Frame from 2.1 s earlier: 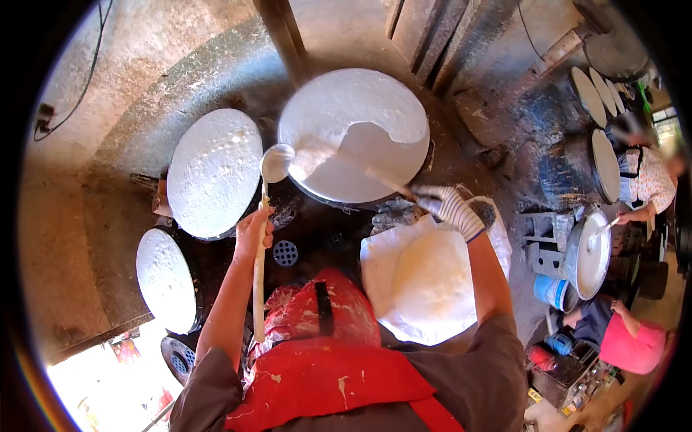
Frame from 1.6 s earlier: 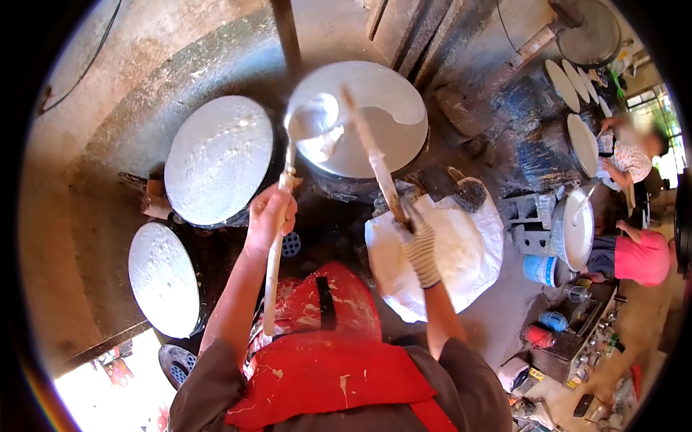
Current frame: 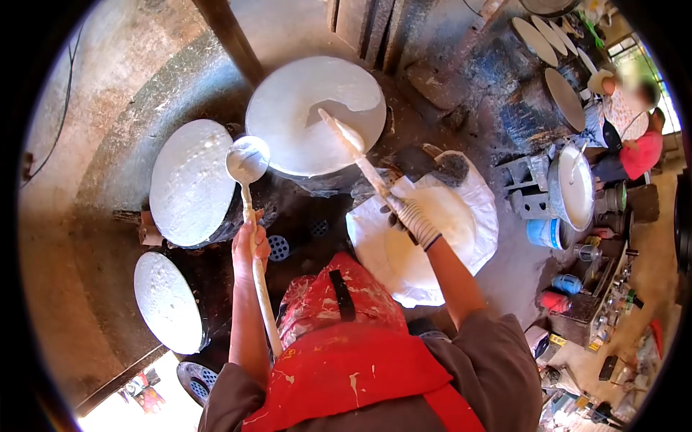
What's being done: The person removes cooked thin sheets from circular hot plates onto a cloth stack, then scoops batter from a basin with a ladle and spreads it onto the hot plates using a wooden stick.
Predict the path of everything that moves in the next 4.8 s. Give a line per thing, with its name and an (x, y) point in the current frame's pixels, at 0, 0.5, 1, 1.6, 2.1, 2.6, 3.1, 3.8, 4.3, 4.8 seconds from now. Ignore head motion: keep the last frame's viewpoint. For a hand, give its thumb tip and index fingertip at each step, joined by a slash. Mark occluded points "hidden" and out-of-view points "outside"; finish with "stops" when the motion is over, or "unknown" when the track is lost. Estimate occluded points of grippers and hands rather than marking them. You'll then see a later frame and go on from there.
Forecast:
metal ladle with long handle: (249, 214) (274, 216) (272, 220) (269, 226) (274, 219) (266, 222) (268, 201) (302, 181) (258, 183) (264, 303)
flat wooden spreading stick: (362, 162) (383, 141) (368, 176) (385, 90) (371, 127) (331, 125) (362, 113) (346, 163) (309, 158) (354, 164)
left hand: (248, 222)/(261, 215) (271, 222)/(284, 215) unknown
right hand: (390, 193)/(386, 213) (406, 178)/(401, 194) (415, 195)/(415, 211) (415, 132)/(415, 117) (380, 165)/(380, 152) (357, 167)/(356, 155) (388, 155)/(386, 143) (370, 200)/(360, 196) (346, 204)/(344, 192) (372, 217)/(375, 200)

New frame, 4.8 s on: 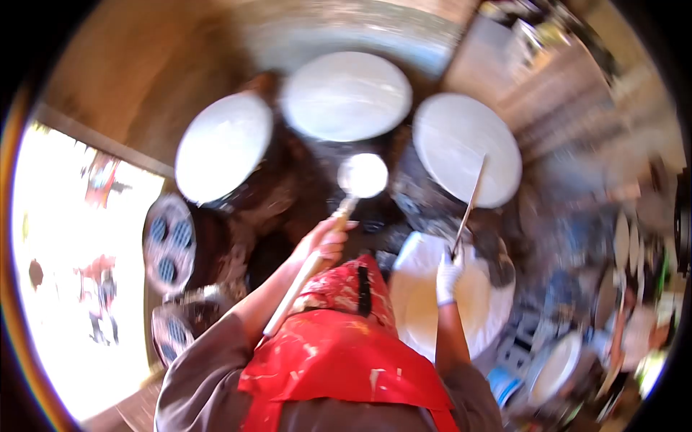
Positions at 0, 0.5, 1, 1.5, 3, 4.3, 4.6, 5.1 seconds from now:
metal ladle with long handle: (338, 221) (242, 256) (183, 257) (185, 234) (219, 222) (211, 304) (199, 334) (203, 369)
flat wooden spreading stick: (470, 203) (221, 237) (172, 255) (184, 241) (333, 118) (256, 149) (192, 239) (171, 315)
left hand: (333, 219)/(352, 224) (238, 258)/(255, 249) (188, 278)/(197, 267) (186, 245)/(197, 235) (214, 230)/(229, 223) (206, 304)/(212, 293) (196, 335)/(205, 324) (200, 370)/(207, 359)
right hand: (447, 247)/(458, 238) (243, 280)/(244, 295) (106, 335)/(99, 329) (98, 251)/(88, 246) (360, 159)/(362, 144) (295, 188)/(298, 174) (234, 273)/(233, 257) (212, 341)/(217, 340)

